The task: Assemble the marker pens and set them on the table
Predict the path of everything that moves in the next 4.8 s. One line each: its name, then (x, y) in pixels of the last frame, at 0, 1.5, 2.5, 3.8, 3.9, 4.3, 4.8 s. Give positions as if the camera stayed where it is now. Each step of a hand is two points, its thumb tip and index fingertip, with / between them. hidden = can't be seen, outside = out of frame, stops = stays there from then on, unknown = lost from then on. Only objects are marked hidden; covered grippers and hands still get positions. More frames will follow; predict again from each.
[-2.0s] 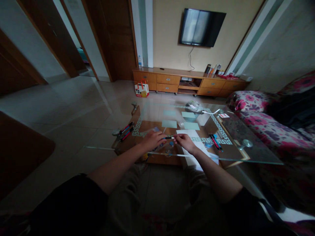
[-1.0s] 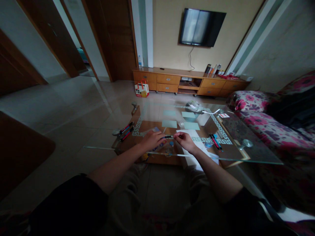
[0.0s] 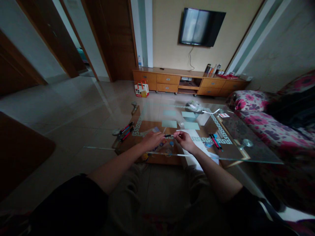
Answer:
right hand: (174, 136)/(174, 136) (190, 137)/(189, 138) (172, 140)/(170, 138) (170, 142)/(171, 142) stops

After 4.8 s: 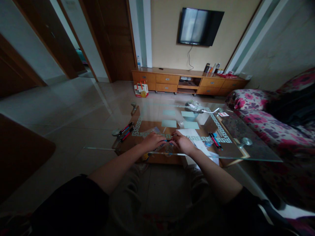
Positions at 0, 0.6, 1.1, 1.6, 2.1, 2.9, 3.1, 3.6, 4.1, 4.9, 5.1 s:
black pen grip sleeve: (170, 140) (170, 139) (170, 139) (175, 139) (182, 131) (192, 138) stops
right hand: (171, 142)/(171, 141) (171, 141)/(171, 141) (172, 141)/(171, 140) (173, 141)/(174, 139) (184, 132)/(183, 130) (194, 139)/(192, 135) (194, 140)/(191, 135) (193, 135)/(194, 127) (174, 142)/(171, 141) stops

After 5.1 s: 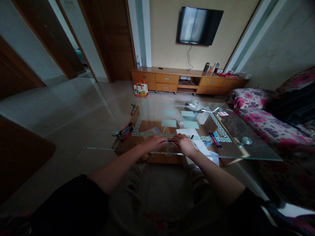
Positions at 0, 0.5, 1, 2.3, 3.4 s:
right hand: (172, 143)/(172, 142) (172, 143)/(171, 142) (172, 143)/(171, 140) (171, 139)/(172, 137) (173, 137)/(174, 136)

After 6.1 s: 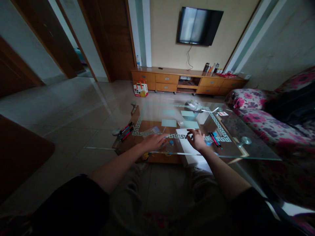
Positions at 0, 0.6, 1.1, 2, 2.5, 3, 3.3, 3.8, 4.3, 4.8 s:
right hand: (189, 137)/(187, 131) (176, 142)/(173, 133) (173, 143)/(170, 131) (182, 134)/(181, 131) (183, 134)/(183, 129) (185, 136)/(184, 133) (184, 138)/(183, 136) (184, 137)/(184, 136) (184, 137)/(183, 132) (171, 145)/(166, 138)

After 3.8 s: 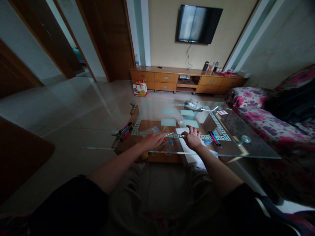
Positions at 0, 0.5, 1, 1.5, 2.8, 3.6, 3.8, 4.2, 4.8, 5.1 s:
thin pen refill: (169, 134) (169, 133) (168, 132) (170, 131) (180, 132) (182, 136) (182, 136) (178, 135) (172, 136) (173, 135)
left hand: (163, 139)/(167, 135) (163, 138)/(166, 135) (163, 137)/(167, 132) (163, 137)/(169, 133) (164, 138)/(167, 131) (164, 138)/(167, 132) (164, 138)/(168, 132) (164, 130)/(165, 131) (168, 133)/(170, 133) (168, 134)/(171, 135)
right hand: (184, 136)/(183, 135) (183, 136)/(182, 132) (171, 144)/(165, 137) (170, 146)/(164, 134) (180, 139)/(178, 133) (181, 141)/(179, 139) (181, 140)/(180, 138) (177, 140)/(176, 138) (172, 140)/(171, 135) (174, 138)/(173, 134)

